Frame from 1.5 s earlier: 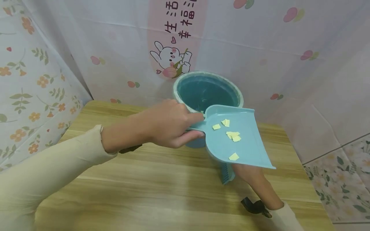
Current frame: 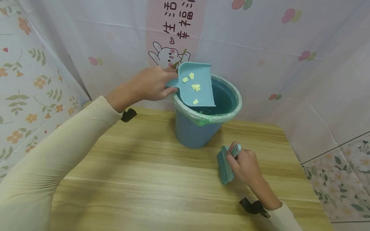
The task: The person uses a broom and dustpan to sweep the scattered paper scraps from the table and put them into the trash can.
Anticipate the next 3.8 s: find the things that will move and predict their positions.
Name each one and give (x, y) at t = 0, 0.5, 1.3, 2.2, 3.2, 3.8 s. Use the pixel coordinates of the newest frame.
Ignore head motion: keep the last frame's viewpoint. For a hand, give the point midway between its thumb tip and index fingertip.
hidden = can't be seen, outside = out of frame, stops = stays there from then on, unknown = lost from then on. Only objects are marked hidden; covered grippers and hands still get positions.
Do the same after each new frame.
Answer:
light blue dustpan: (195, 85) (200, 85) (204, 82) (205, 101) (202, 157) (192, 171)
small teal hand brush: (226, 163) (226, 163) (226, 163) (226, 163) (232, 154) (225, 164)
yellow paper scraps: (194, 87) (196, 103) hidden hidden hidden hidden
left hand: (177, 86) (181, 79) (181, 84) (178, 108) (177, 158) (172, 171)

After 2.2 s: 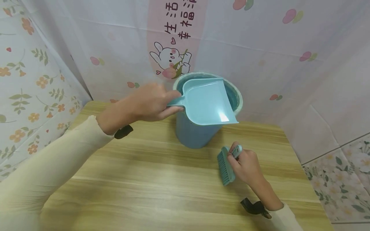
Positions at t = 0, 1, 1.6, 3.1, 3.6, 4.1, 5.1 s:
light blue dustpan: (206, 101) (203, 157) (193, 171) (190, 168) (190, 168) (190, 167) hidden
small teal hand brush: (227, 164) (232, 155) (226, 164) (219, 161) (199, 165) (194, 167) hidden
left hand: (179, 108) (177, 158) (172, 171) (172, 168) stops
right hand: (234, 156) (232, 155) (233, 156) (222, 158) (208, 171) (196, 178) unknown

